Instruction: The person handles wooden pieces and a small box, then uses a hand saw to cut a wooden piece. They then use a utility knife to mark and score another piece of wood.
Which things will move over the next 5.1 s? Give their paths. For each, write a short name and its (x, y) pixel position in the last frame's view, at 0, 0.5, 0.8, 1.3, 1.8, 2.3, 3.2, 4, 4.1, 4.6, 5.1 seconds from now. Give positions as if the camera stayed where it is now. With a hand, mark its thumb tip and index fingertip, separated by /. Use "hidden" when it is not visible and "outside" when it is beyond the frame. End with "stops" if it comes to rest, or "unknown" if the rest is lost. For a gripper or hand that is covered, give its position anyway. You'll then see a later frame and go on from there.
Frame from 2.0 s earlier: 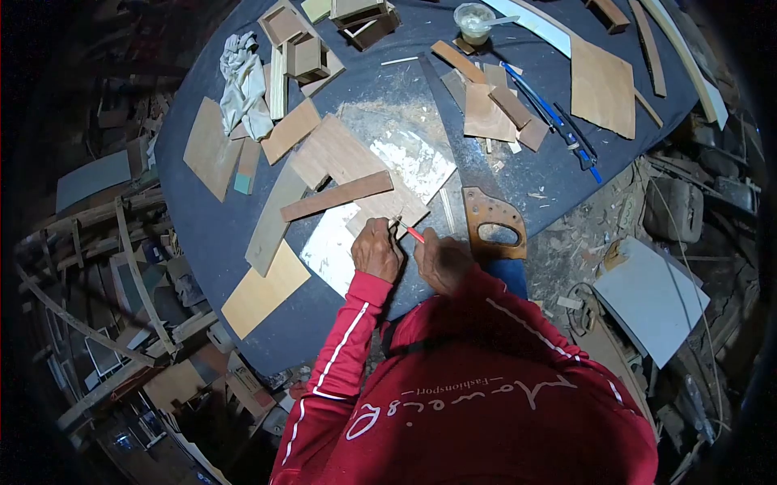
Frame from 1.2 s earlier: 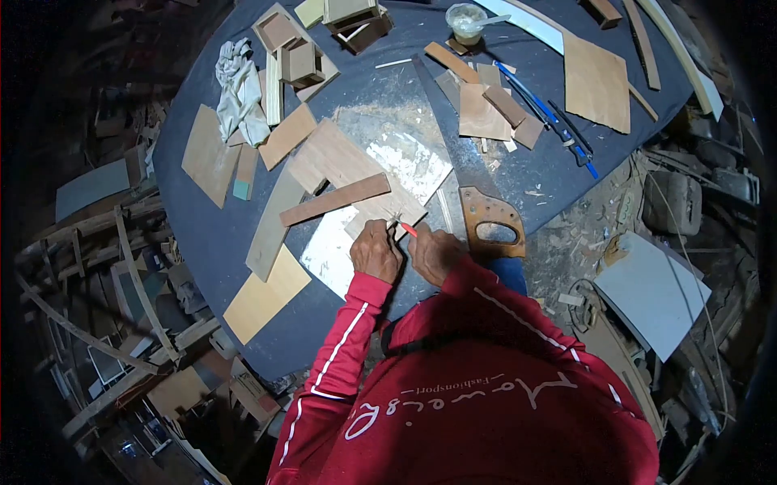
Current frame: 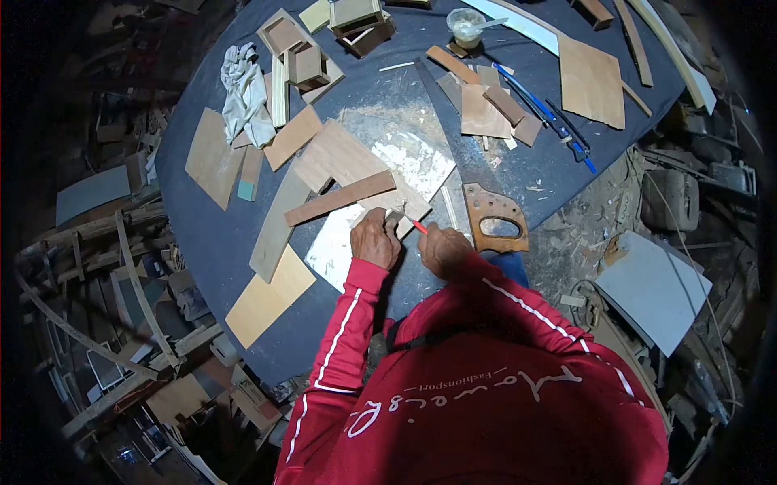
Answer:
red utility knife: (421, 228) (436, 233) (435, 230) (437, 228) (441, 224) (436, 229) (427, 239) (422, 239) (426, 243) (418, 234) (419, 233)
left hand: (390, 222)/(385, 222) (388, 220)/(383, 216) (393, 223)/(371, 211) (404, 232)/(387, 212) (411, 234)/(372, 199) (390, 223)/(382, 219) (393, 236)/(393, 232) stops
right hand: (419, 246)/(429, 241) (438, 252)/(444, 252) (438, 249)/(442, 248) (437, 247)/(443, 248) (442, 241)/(446, 241) (440, 239)/(444, 244) (436, 264)/(442, 260) (426, 260)/(433, 256) (428, 259)/(437, 257) (424, 253)/(432, 255) (424, 253)/(433, 256)

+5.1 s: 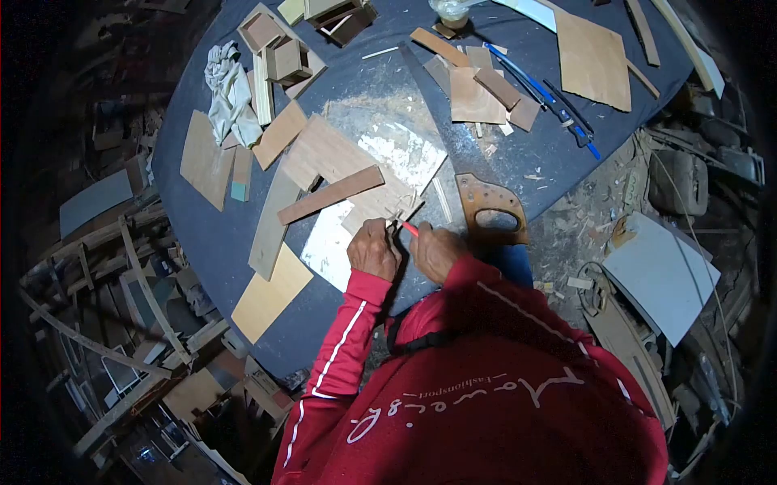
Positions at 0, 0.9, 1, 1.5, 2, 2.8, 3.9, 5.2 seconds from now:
red utility knife: (412, 228) (437, 219) (436, 218) (422, 208) (420, 219) (411, 235) (408, 233) (404, 231)
small rectangular wooden piece: (390, 223) (379, 216) (381, 215) (395, 225) (370, 229) (381, 225) stops
left hand: (383, 237)/(382, 231) (374, 214)/(378, 214) (373, 213)/(379, 212) (384, 232)/(383, 211) (373, 231)/(366, 234) (382, 229)/(376, 230) stops
right hand: (417, 249)/(427, 251) (436, 242)/(442, 242) (434, 239)/(439, 241) (412, 222)/(419, 235) (416, 230)/(424, 235) (417, 256)/(423, 255) (414, 253)/(419, 253) (410, 253)/(420, 251)

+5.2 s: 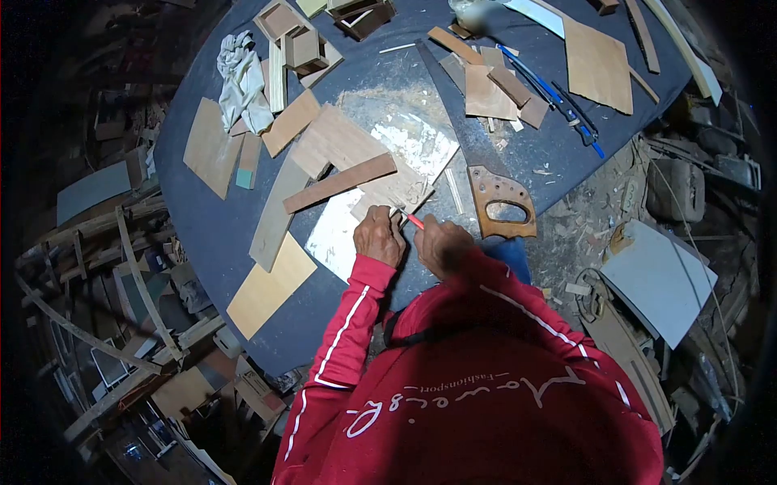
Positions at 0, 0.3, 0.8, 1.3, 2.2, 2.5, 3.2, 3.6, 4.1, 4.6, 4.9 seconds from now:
red utility knife: (415, 221) (417, 221) (419, 223) (414, 212) (427, 209) (426, 215) (421, 221) (421, 221) (420, 222) (411, 218) (411, 217)
left hand: (395, 218)/(389, 217) (394, 217)/(389, 215) (394, 218)/(389, 217) (395, 216)/(388, 214) (382, 206)/(381, 208) (389, 211)/(384, 213) stops
right hand: (421, 242)/(430, 241) (418, 241)/(429, 235) (420, 240)/(431, 234) (421, 229)/(429, 230) (431, 226)/(437, 228) (429, 234)/(435, 232) (426, 244)/(431, 241) (425, 248)/(431, 243) (427, 250)/(433, 247) (418, 242)/(426, 240) (411, 239)/(421, 230)

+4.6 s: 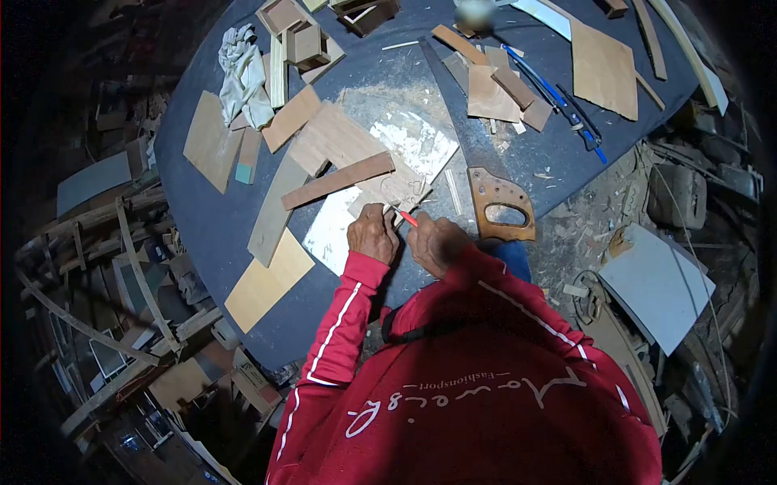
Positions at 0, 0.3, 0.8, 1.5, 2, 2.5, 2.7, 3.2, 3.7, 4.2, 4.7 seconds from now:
right hand: (415, 243)/(424, 241) (409, 240)/(419, 231) (415, 241)/(427, 234) (416, 237)/(427, 233) (412, 235)/(424, 228) (422, 235)/(432, 231) (419, 239)/(430, 239) (415, 243)/(425, 237) (412, 233)/(426, 228) (417, 235)/(428, 230) (412, 227)/(425, 224)

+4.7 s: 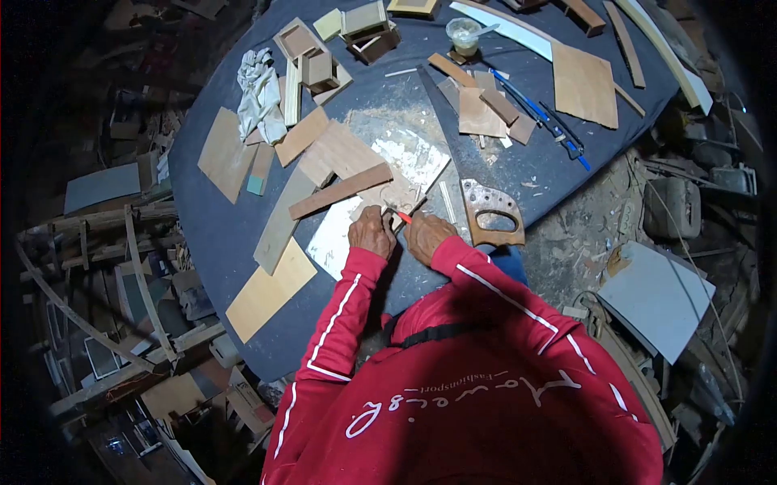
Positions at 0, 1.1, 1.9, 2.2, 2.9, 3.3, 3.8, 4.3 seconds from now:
red utility knife: (404, 217) (432, 210) (429, 201) (433, 202) (421, 213) (416, 221) stops
small rectangular wooden piece: (385, 210) (368, 217) (385, 216) (376, 220) (388, 211) stops
left hand: (386, 214)/(379, 216) (366, 219)/(374, 213) (381, 218)/(386, 216) (371, 219)/(372, 222) (388, 214)/(382, 215) stops
right hand: (408, 230)/(420, 229) (416, 219)/(422, 233) (418, 214)/(425, 214) (434, 220)/(440, 220) (427, 238)/(435, 233) (422, 246)/(431, 243) (426, 245)/(433, 245) (416, 240)/(426, 237)

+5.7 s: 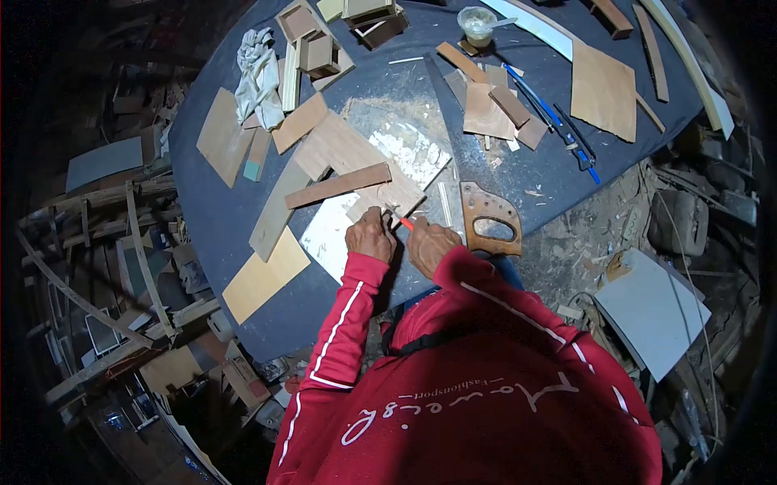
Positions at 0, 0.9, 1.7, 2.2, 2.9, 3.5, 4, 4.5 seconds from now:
red utility knife: (407, 223) (426, 203) (417, 212) (412, 221) (413, 217) (416, 204) (413, 214) (413, 218)
left hand: (384, 217)/(379, 220) (387, 216)/(387, 208) (383, 219)/(378, 213) (384, 220)/(380, 221) (383, 221)/(381, 218) (388, 228)/(376, 204) (375, 218)/(369, 210) (384, 216)/(379, 211)
right hand: (414, 239)/(422, 231) (411, 217)/(418, 226) (417, 222)/(423, 225) (412, 230)/(421, 240) (414, 227)/(422, 232) (408, 224)/(412, 227) (417, 219)/(425, 239) (421, 232)/(417, 227)

